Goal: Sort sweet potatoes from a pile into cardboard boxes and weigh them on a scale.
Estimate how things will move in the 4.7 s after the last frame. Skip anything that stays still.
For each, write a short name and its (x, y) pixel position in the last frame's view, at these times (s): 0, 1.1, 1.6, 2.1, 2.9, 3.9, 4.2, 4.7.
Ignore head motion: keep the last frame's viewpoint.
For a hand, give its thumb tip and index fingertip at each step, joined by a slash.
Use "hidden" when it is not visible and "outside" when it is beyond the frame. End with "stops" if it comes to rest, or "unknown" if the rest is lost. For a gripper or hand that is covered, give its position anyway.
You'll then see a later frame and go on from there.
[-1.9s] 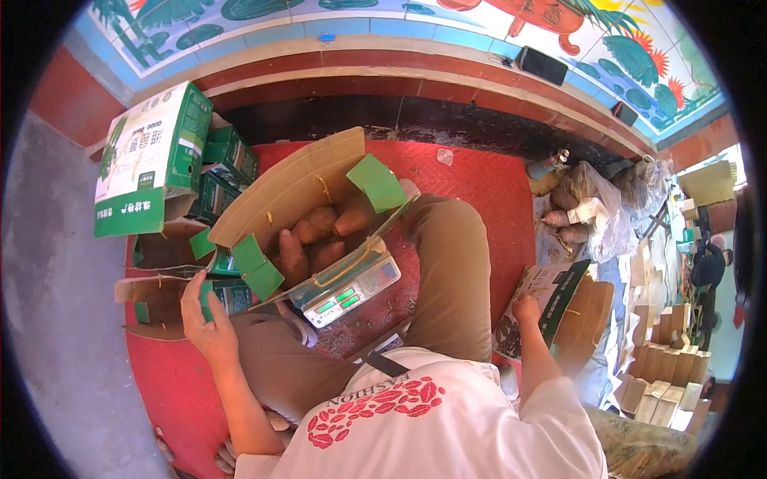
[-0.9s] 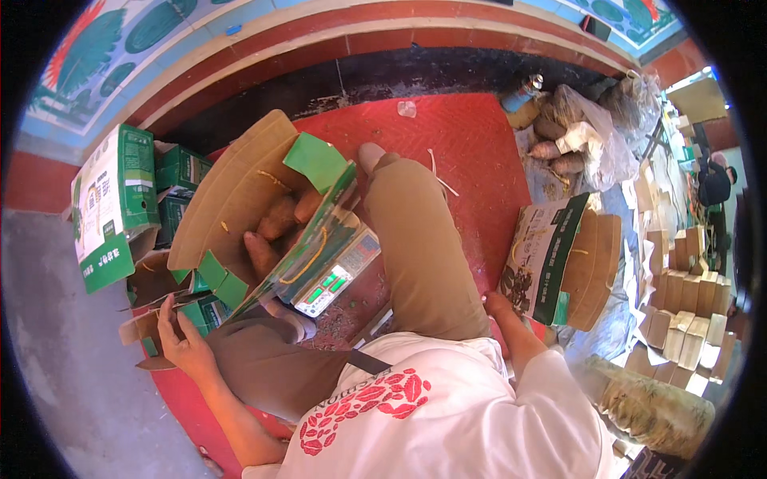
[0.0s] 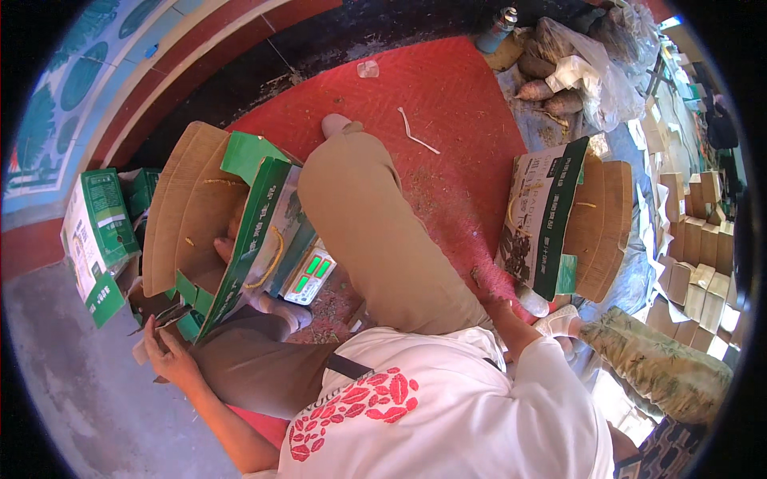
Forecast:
left hand: (162, 333)/(151, 320) (171, 331)/(157, 318) (174, 338)/(158, 326) (175, 337)/(159, 328) (174, 340)/(159, 327) (173, 351)/(158, 338) (166, 346)/(153, 333) (165, 341)/(153, 330)
right hand: (481, 317)/(484, 309) (481, 195)/(482, 187) (466, 179)/(464, 169) (222, 74)/(218, 65) (227, 124)/(233, 118) (232, 276)/(210, 253) (188, 390)/(206, 374) (291, 358)/(338, 366)

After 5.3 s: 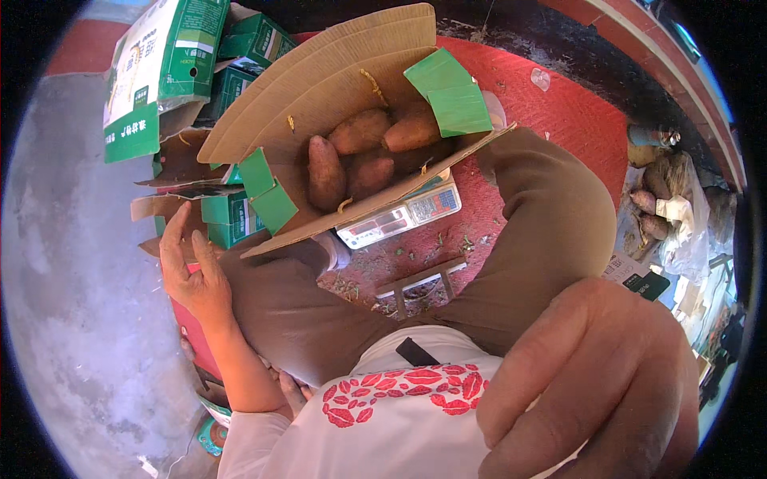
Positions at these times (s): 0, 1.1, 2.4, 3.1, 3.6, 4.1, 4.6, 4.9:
left hand: (195, 233)/(186, 208) (202, 225)/(193, 202) (196, 229)/(187, 206) (196, 225)/(185, 203) (198, 222)/(190, 199) (200, 229)/(190, 206) (213, 226)/(198, 204) (256, 227)/(233, 204)
right hand: (623, 419)/(614, 422) (649, 352)/(626, 371) unknown

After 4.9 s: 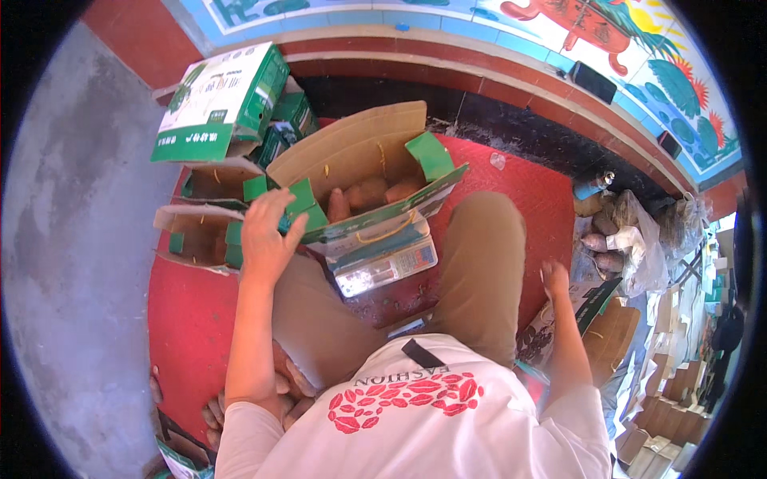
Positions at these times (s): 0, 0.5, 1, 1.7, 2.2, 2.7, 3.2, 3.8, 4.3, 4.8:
green cardboard box of sweet potatoes: (363, 186) (354, 174) (389, 166) (549, 273) (562, 284) (562, 284) (562, 284) (562, 284) (560, 285) (551, 281)
green cardboard box of sweet potatoes: (593, 329) (593, 329) (593, 329) (593, 329) (593, 329) (583, 340) (606, 370) (602, 373) (625, 372) (625, 372)
left hand: (303, 220)/(291, 201) (318, 238)/(310, 233) (328, 204)/(322, 201) (528, 200)/(528, 198) (384, 152)/(391, 142) (324, 182)/(325, 175) (321, 191)/(322, 185) (315, 206)/(318, 200) stops
right hand: (541, 264)/(543, 268) (375, 121)/(374, 109) (434, 131)/(431, 129) (564, 320)/(564, 321) (618, 341)/(628, 345) (610, 350)/(612, 355) (633, 391)/(633, 398) (627, 394)/(631, 397) (605, 282)/(607, 290) (592, 297)/(595, 302)

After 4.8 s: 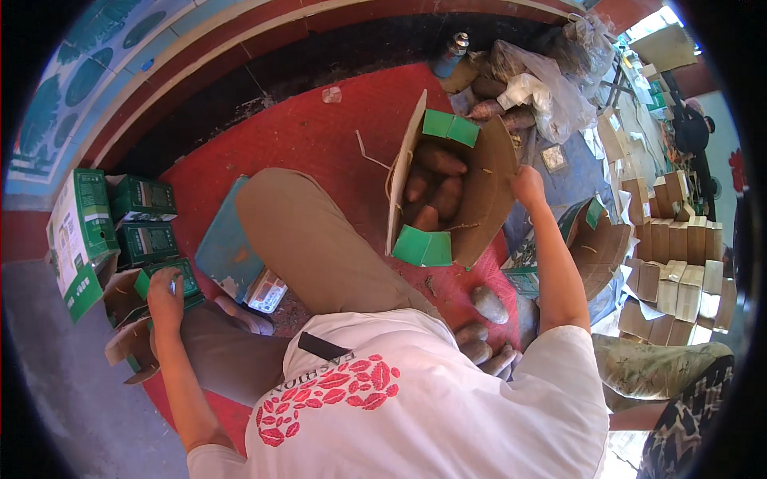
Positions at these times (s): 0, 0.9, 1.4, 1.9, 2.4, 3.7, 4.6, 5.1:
green cardboard box of sweet potatoes: (449, 186) (518, 229) stops
green and white cardboard box: (81, 237) (81, 237) (81, 237) (81, 237) (81, 237) (79, 246) (97, 243) (179, 254)
left hand: (180, 280)/(178, 272) (178, 282)/(175, 274) (204, 276)/(200, 271) (186, 280)/(182, 275) (182, 284)/(177, 277) (107, 297)/(105, 301) (42, 269)/(44, 263) (127, 225)/(131, 218)
right hand: (510, 176)/(518, 179) (505, 196)/(508, 195) (504, 314)/(502, 303) (449, 285)/(453, 283) (410, 184)/(411, 183) (169, 201)/(176, 193) (167, 204)/(158, 184) (183, 180)/(186, 153)

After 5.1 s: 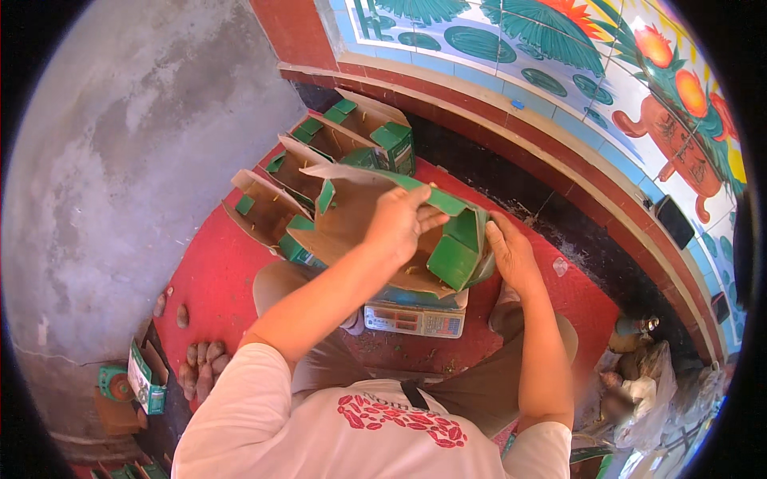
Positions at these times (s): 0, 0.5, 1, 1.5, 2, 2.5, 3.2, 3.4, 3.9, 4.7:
green and white cardboard box: (401, 234) (428, 230) (420, 239) (422, 240) (429, 242) (420, 234) (431, 243) (428, 238) (427, 239) (420, 240)
sweet potato: hidden hidden hidden hidden outside outside outside (462, 460) (575, 345) (424, 253)
left hand: (427, 187)/(434, 187) (426, 256)/(423, 232) (400, 263)/(394, 262) (393, 269)/(393, 253) (377, 257)/(374, 247) (362, 243)/(359, 232) (371, 251)/(368, 242) (372, 255)/(371, 246) (372, 267)/(374, 260) (376, 282)/(382, 278)
right hand: (490, 228)/(500, 208) (492, 236)/(511, 209) (483, 238)/(505, 204) (481, 231)/(497, 203) (579, 341)/(582, 339) (432, 468)/(439, 467) (441, 474)/(461, 467) (457, 454)/(484, 450) (572, 357)/(601, 354) (441, 270)/(436, 240)

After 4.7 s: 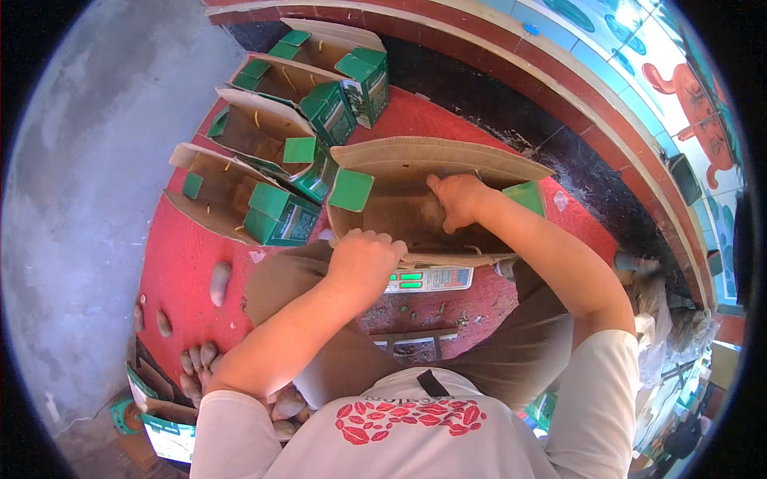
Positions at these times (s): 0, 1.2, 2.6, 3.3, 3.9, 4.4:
sweet potato: (436, 213) (413, 223) stops
white and green cardboard box: hidden (595, 278) (600, 229) (603, 236) (603, 240) (608, 242)
left hand: (384, 262)/(391, 256) (380, 248)/(388, 245) (381, 248)/(384, 240) (382, 244)/(385, 238) (376, 244)/(381, 234) (373, 245)/(381, 236)
right hand: (453, 228)/(440, 190) (589, 301)/(605, 293) (627, 266)/(627, 254) (632, 268)/(632, 266) (624, 287)/(624, 280) (547, 341)/(557, 330)

